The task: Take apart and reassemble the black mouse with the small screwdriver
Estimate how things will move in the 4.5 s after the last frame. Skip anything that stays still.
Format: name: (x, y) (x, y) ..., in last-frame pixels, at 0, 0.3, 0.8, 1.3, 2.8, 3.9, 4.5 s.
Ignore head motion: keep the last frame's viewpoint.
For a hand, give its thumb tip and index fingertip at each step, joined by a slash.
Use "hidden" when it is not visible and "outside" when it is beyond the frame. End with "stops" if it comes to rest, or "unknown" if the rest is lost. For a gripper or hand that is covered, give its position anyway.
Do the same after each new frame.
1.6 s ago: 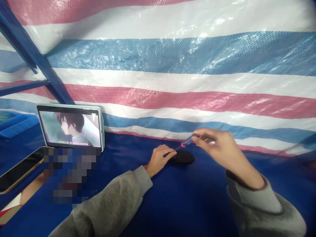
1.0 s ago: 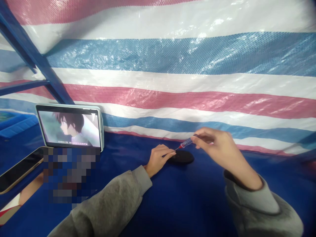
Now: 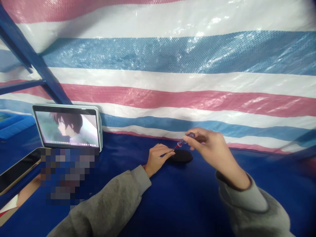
small screwdriver with clear blue and red handle: (183, 142) (183, 143) (206, 139) (200, 144) (198, 149) stops
left hand: (174, 153)/(175, 153) (176, 154)/(175, 148) (179, 163)/(185, 154) stops
right hand: (183, 137)/(186, 139) (186, 137)/(189, 140) (207, 134)/(211, 137) (197, 137)/(200, 141) (199, 141)/(197, 144) (195, 139)/(197, 143) (193, 140)/(197, 145)

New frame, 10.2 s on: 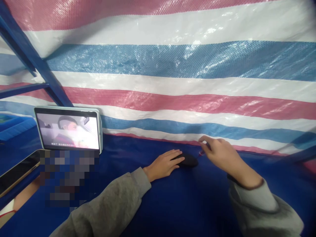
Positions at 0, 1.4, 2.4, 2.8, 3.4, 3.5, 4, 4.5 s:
black computer mouse: (185, 161) (185, 160) (185, 159) (185, 160) (185, 159) (184, 159) (177, 158) (179, 158)
small screwdriver with clear blue and red handle: (202, 151) (201, 151) (200, 150) (200, 150) (199, 147) (199, 146) (198, 166) (195, 166)
left hand: (180, 167)/(185, 159) (180, 166)/(185, 159) (179, 167)/(184, 158) (179, 166)/(185, 158) (178, 166)/(184, 158) (178, 166)/(184, 157) (174, 154)/(177, 153) (179, 162)/(178, 152)
right hand: (201, 143)/(199, 145) (200, 143)/(199, 146) (199, 143)/(198, 143) (200, 144)/(197, 141) (194, 144)/(198, 146) (196, 140)/(203, 145) (194, 151)/(194, 149) (193, 158)/(195, 152)

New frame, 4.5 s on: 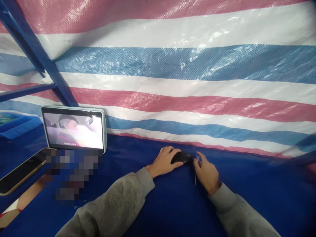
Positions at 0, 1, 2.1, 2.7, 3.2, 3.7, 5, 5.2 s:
left hand: (182, 162)/(181, 152) (176, 157)/(179, 154) (174, 157)/(178, 155) (174, 157)/(178, 155) (174, 157)/(178, 155) (175, 157)/(179, 155) (182, 166)/(187, 155) (182, 165)/(186, 155)
right hand: (196, 159)/(197, 153) (187, 163)/(186, 154) (187, 163)/(185, 154) (187, 163)/(185, 154) (185, 165)/(184, 154) (186, 166)/(184, 154) (197, 160)/(192, 153) (195, 163)/(193, 157)

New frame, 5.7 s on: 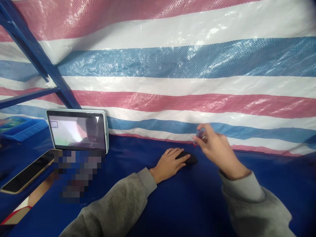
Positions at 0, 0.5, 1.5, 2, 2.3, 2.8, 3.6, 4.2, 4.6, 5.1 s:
small screwdriver with clear blue and red handle: (198, 139) (197, 144) (202, 152) stops
right hand: (196, 136)/(197, 130) (196, 141)/(196, 135) (202, 146)/(194, 140) (202, 145)/(195, 144) (205, 145)/(194, 138) (201, 142)/(193, 134) (205, 145)/(195, 135) stops

